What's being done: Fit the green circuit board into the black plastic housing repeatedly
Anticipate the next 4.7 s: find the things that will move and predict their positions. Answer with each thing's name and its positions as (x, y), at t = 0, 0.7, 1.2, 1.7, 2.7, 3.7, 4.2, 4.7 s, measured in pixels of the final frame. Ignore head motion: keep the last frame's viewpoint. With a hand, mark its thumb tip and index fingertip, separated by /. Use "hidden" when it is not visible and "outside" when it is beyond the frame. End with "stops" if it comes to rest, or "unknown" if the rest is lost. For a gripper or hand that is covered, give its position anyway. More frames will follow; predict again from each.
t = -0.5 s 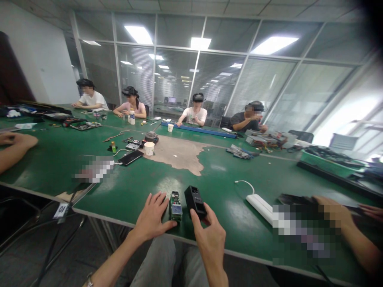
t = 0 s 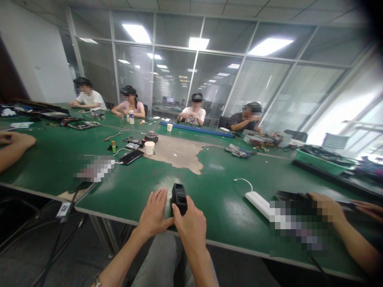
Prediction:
black plastic housing: (179, 199) (178, 204) (198, 201) (197, 208) (177, 199) (192, 194) (194, 204) (182, 196)
left hand: (174, 216)/(168, 190) (173, 218)/(168, 188) (179, 222)/(170, 189) (179, 219)/(170, 190) (174, 216)/(167, 188) (177, 218)/(166, 188) stops
right hand: (179, 204)/(186, 197) (178, 210)/(185, 203) (199, 209)/(206, 203) (194, 214)/(206, 205) (176, 205)/(182, 203) (191, 201)/(198, 193) (192, 212)/(202, 203) (183, 201)/(189, 194)

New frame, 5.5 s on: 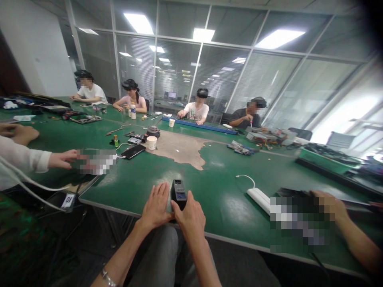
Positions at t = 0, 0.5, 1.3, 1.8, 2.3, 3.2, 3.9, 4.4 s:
black plastic housing: (179, 194) (191, 186) (197, 197) (183, 189) (179, 194) (196, 196) (184, 188) (180, 193)
left hand: (173, 210)/(170, 185) (179, 210)/(171, 184) (180, 210)/(171, 185) (178, 209)/(170, 184) (173, 208)/(170, 186) (180, 210)/(173, 189) (180, 213)/(171, 185) (173, 210)/(171, 186)
right hand: (176, 201)/(189, 192) (190, 193)/(197, 188) (197, 202)/(204, 197) (181, 194)/(187, 191) (176, 202)/(188, 194) (194, 203)/(203, 198) (182, 192)/(189, 189) (177, 202)/(188, 195)

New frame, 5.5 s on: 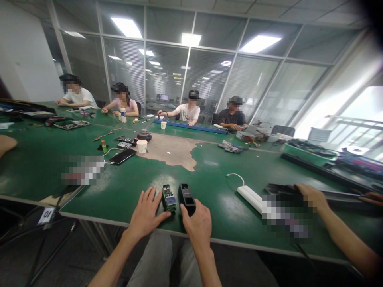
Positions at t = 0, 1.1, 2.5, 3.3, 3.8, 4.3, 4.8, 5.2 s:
black plastic housing: (187, 199) (170, 193) (184, 198) (172, 193) (169, 195) (170, 200) (177, 187) (185, 197)
right hand: (185, 205)/(194, 199) (168, 199)/(173, 193) (182, 205)/(193, 197) (172, 199)/(179, 193) (170, 204)/(175, 195) (169, 209)/(180, 195) (177, 196)/(184, 189) (184, 203)/(195, 195)

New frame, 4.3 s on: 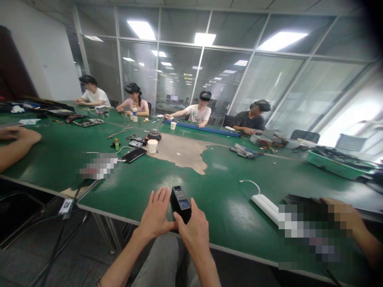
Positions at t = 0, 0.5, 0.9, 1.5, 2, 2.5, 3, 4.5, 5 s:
black plastic housing: (181, 203) (189, 190) (196, 201) (196, 193) (183, 196) (182, 201) (194, 188) (182, 196) (182, 201)
left hand: (177, 221)/(171, 190) (182, 224)/(172, 191) (183, 223)/(172, 194) (184, 217)/(176, 194) (181, 216)/(176, 194) (178, 219)/(173, 190) (183, 219)/(174, 190) (181, 216)/(173, 191) (178, 216)/(172, 189)
right hand: (180, 212)/(192, 199) (189, 200)/(197, 193) (195, 208)/(207, 200) (198, 201)/(203, 197) (184, 201)/(190, 196) (181, 209)/(192, 198) (195, 199)/(202, 192) (183, 202)/(189, 197) (180, 209)/(193, 197)

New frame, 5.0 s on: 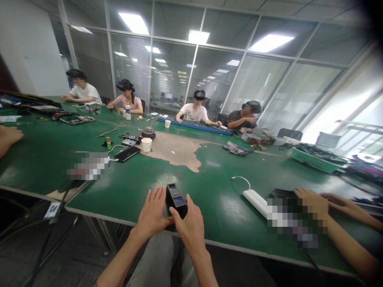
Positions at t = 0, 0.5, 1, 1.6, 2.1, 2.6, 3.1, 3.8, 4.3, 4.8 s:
black plastic housing: (177, 199) (189, 185) (193, 196) (187, 188) (176, 193) (175, 197) (192, 186) (196, 195) (180, 191) (175, 197)
right hand: (175, 207)/(187, 195) (191, 196)/(197, 187) (194, 201)/(204, 194) (190, 195)/(195, 190) (177, 199)/(182, 193) (174, 205)/(184, 196) (192, 194)/(199, 188) (195, 201)/(206, 195) (183, 195)/(188, 190) (174, 205)/(185, 194)

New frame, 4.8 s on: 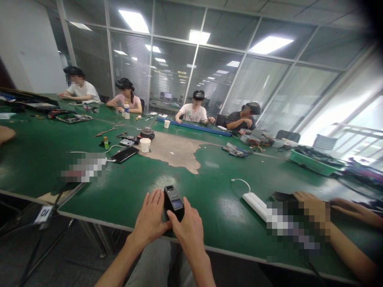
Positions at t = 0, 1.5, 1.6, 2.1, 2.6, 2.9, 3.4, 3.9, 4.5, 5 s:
black plastic housing: (174, 202) (198, 200) (198, 200) (180, 197) (177, 202) (178, 203) (183, 196) (198, 201) (197, 201) (181, 195)
right hand: (173, 210)/(184, 198) (197, 207)/(207, 201) (198, 205)/(204, 200) (181, 203)/(186, 198) (176, 215)/(190, 199) (176, 214)/(189, 201) (183, 203)/(190, 194) (198, 207)/(206, 200) (197, 206)/(202, 200) (182, 203)/(187, 195)

